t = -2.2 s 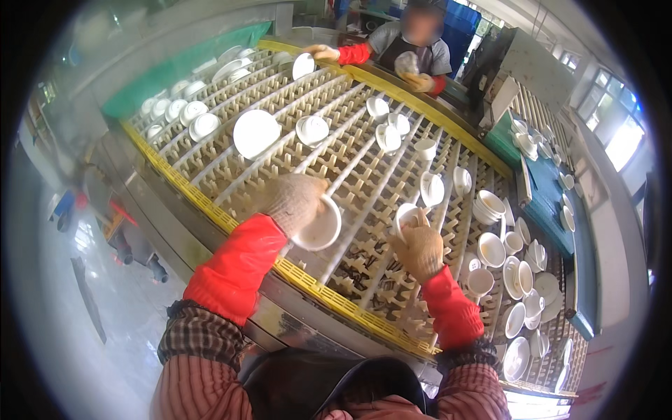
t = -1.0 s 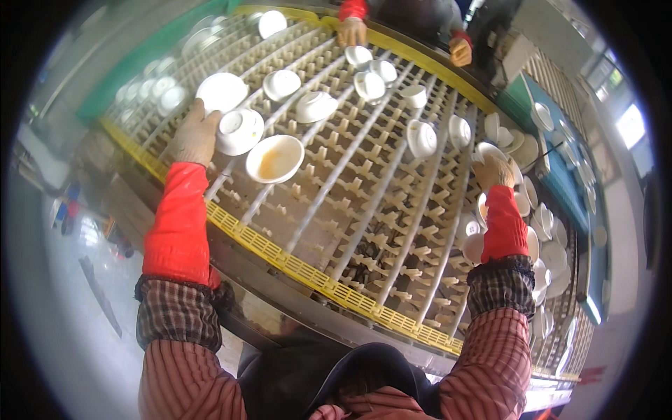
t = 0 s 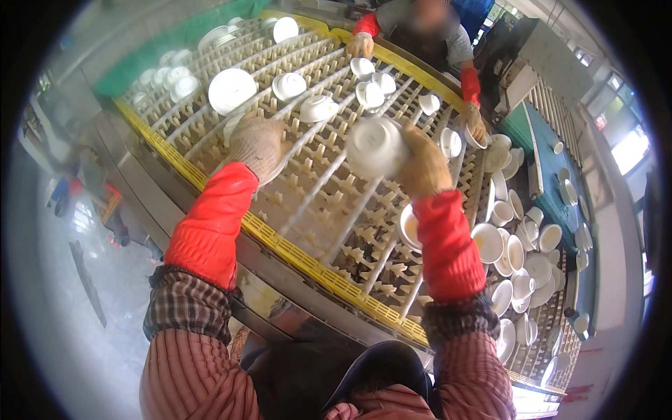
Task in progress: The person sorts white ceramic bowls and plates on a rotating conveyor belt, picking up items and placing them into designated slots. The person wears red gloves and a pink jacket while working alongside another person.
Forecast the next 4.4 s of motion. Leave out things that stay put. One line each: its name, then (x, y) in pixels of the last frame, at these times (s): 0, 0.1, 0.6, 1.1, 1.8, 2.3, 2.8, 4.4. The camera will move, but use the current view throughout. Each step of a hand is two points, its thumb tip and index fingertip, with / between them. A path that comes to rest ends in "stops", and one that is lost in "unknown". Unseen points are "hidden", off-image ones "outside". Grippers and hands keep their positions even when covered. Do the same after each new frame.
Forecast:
white bowl with sauce stain: (271, 168) (268, 168) (263, 166) (257, 163) stops
white bowl: (376, 147) (348, 133) (331, 142) stops
white bowl with sauce stain: (412, 226) (412, 226) (419, 238) (415, 235) (325, 187) (320, 188) (315, 189) (328, 194)
white bowl: (486, 243) (486, 243) (486, 243) (486, 243) (458, 237) hidden hidden hidden
white bowl: hidden hidden hidden hidden hidden (474, 248) (463, 234) (393, 187)
left hand: (283, 145)/(269, 136) (287, 146)/(274, 135) (294, 172)/(277, 156) (351, 211)/(350, 173) (345, 155)/(326, 152) (359, 187)/(341, 172) (367, 207)/(356, 184) (368, 111)/(350, 109)
right hand: (396, 132)/(383, 129) (381, 147)/(380, 137) (411, 230)/(421, 228) (435, 190)/(443, 180) (467, 229)/(465, 216) (466, 232)/(484, 218) (480, 226)/(485, 221) (499, 228)/(490, 218)

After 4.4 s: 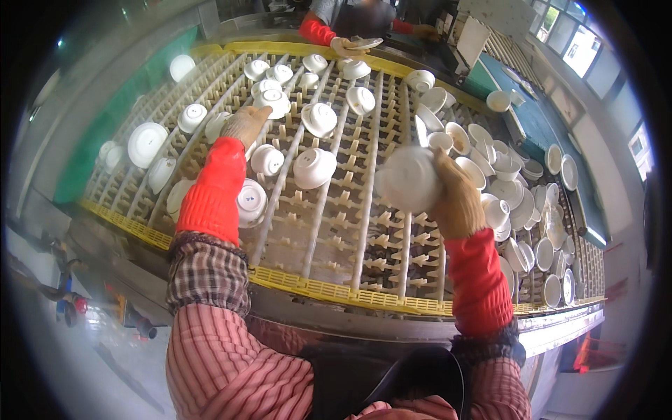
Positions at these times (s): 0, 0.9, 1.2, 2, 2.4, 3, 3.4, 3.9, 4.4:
white bowl: (410, 178) (348, 175) (348, 175) (356, 166) (320, 168) (320, 168) (320, 168) hidden hidden
white bowl: hidden (459, 184) (406, 144) (395, 139) stops
white plate: hidden hidden hidden (466, 178) (421, 153) (402, 151) (388, 149) stops
white plate: hidden (426, 139) (426, 139) (426, 139) (426, 139) (426, 139) (418, 130) (366, 146) hidden
left hand: (271, 107)/(260, 112) (263, 135)/(247, 132) (328, 193)/(325, 158) (350, 151)/(354, 143) (298, 143)/(279, 114) (423, 151)/(413, 128) (430, 131)/(406, 130) (372, 124)/(356, 119) (416, 215)/(397, 187)
right hand: (434, 166)/(423, 159) (459, 196)/(463, 197) (418, 144)/(418, 139) (463, 200)/(467, 189) (442, 138)/(430, 138) (480, 230)/(500, 200) (492, 213)/(505, 199) (502, 230)/(501, 220) (483, 212)/(487, 191)

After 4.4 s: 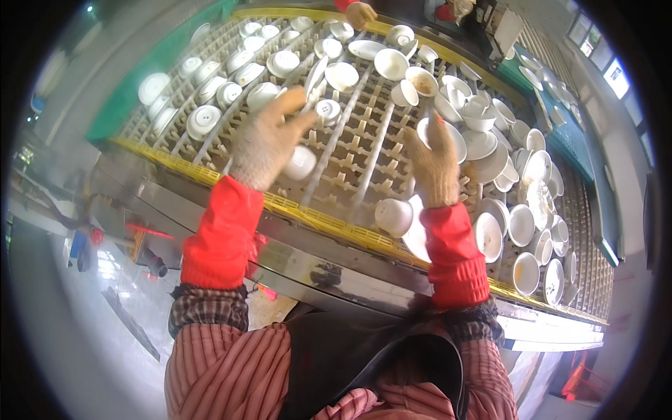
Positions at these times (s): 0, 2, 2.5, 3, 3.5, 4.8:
white plate: (441, 140) (441, 140) (433, 138) (439, 124) (376, 93) (376, 93)
small white plate: hidden (300, 115) (344, 137) (300, 158) hidden (299, 129)
left hand: (310, 120)/(299, 98) (225, 117)/(212, 122) (345, 175)/(341, 127) (322, 113)/(307, 113) (331, 114)/(310, 87) (352, 149)/(343, 148)
right hand: (405, 132)/(421, 116) (357, 133)/(355, 118) (425, 173)/(436, 136) (446, 126)/(442, 118) (453, 136)/(471, 122) (490, 120)/(475, 114)

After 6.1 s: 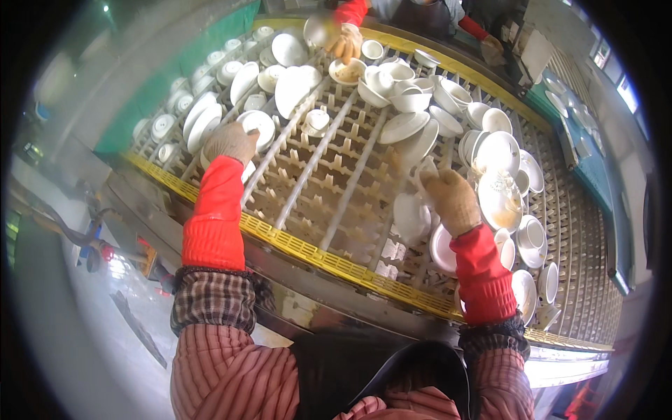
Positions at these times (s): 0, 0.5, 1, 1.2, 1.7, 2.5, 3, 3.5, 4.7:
white plate with food scraps: (404, 127) (404, 127) (405, 121) (399, 111) (413, 172) (462, 198) (460, 205) (498, 232) hidden
left hand: (256, 133)/(237, 132) (278, 108)/(256, 105) (387, 133)/(391, 114) (386, 120)/(381, 116) (383, 162)/(385, 147) (457, 203)/(446, 167) (417, 206)/(422, 190) (506, 235)/(482, 199) (362, 87)/(339, 93)
right hand: (418, 174)/(424, 182) (385, 191)/(388, 179) (445, 226)/(460, 197) (446, 230)/(459, 198) (446, 205)/(466, 177) (436, 245)/(445, 222) (453, 248)/(453, 233) (457, 248)/(461, 220) (591, 338)/(591, 332)

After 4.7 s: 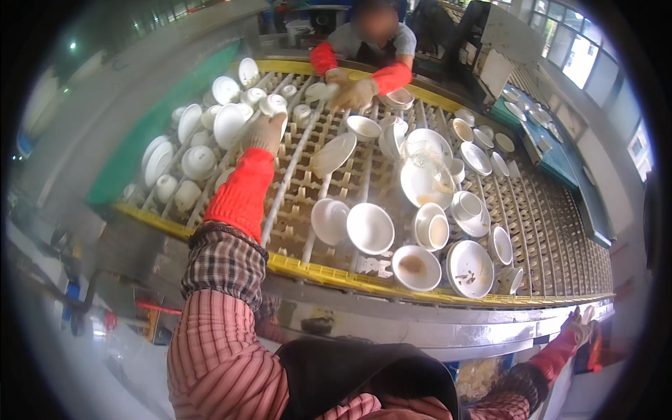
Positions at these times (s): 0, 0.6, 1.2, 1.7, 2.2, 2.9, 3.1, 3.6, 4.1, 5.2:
white plate with orange sauce: (427, 183) (419, 177) (396, 184) (376, 193) (391, 211) (465, 189) (458, 185) (300, 149) (270, 166) (270, 166)
white bowl: (370, 228) (370, 228) (370, 228) (370, 228) (370, 228) (370, 228) (370, 228) (370, 228) (381, 220) (339, 208)
left hand: (287, 114)/(271, 122) (320, 133)/(319, 120) (408, 166)/(401, 152) (372, 170)/(384, 169) (393, 189)/(404, 189) (457, 220)/(467, 193) (445, 211)/(435, 207) (306, 147)/(293, 142) (371, 232)/(371, 199) (414, 275)/(406, 244)
right hand: (576, 294)/(575, 289) (423, 211)/(432, 182) (409, 185)/(403, 184) (394, 232)/(398, 224) (389, 244)/(382, 217) (439, 199)/(442, 178) (444, 198)/(440, 183) (566, 216)/(562, 210) (558, 233)/(551, 224) (394, 192)/(385, 174)

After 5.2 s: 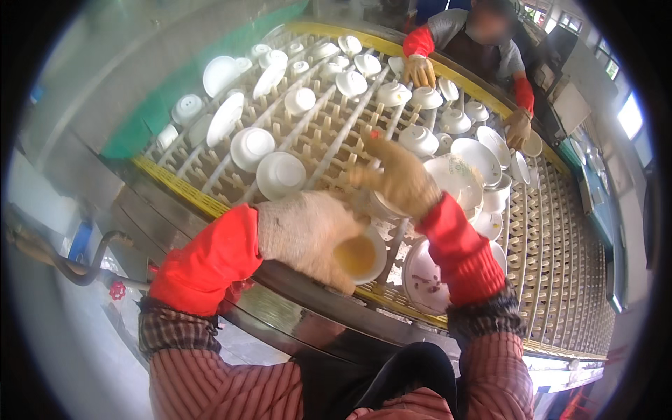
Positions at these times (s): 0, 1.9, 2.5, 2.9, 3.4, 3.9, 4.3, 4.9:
white bowl with brown sauce: (357, 255) (328, 207) stops
large white plate: (454, 185) (367, 158) (400, 157) stops
white plate with yellow stain: hidden (429, 195) (404, 180) (477, 214) (483, 210) (400, 171) (424, 187) (424, 187)
white bowl: (490, 275) (490, 275) (490, 275) (490, 275) (490, 275) (488, 255) (491, 221) (442, 184)
white dish with red scraps: (428, 275) (428, 275) (428, 275) (428, 275) (428, 275) (428, 275) (438, 276) (432, 239)
left hand: (345, 272)/(353, 231) (336, 113)/(323, 100) (377, 167)/(391, 151) (470, 193)/(456, 187) (462, 212)/(465, 193) (410, 150)/(367, 122) (448, 317)/(454, 266) (442, 268)/(453, 241)
right hand: (351, 162)/(359, 142) (592, 287)/(599, 274) (569, 313)/(579, 315) (486, 224)/(495, 215) (493, 231)/(490, 213) (466, 279)/(465, 251) (508, 212)/(509, 191) (476, 205)/(481, 181)

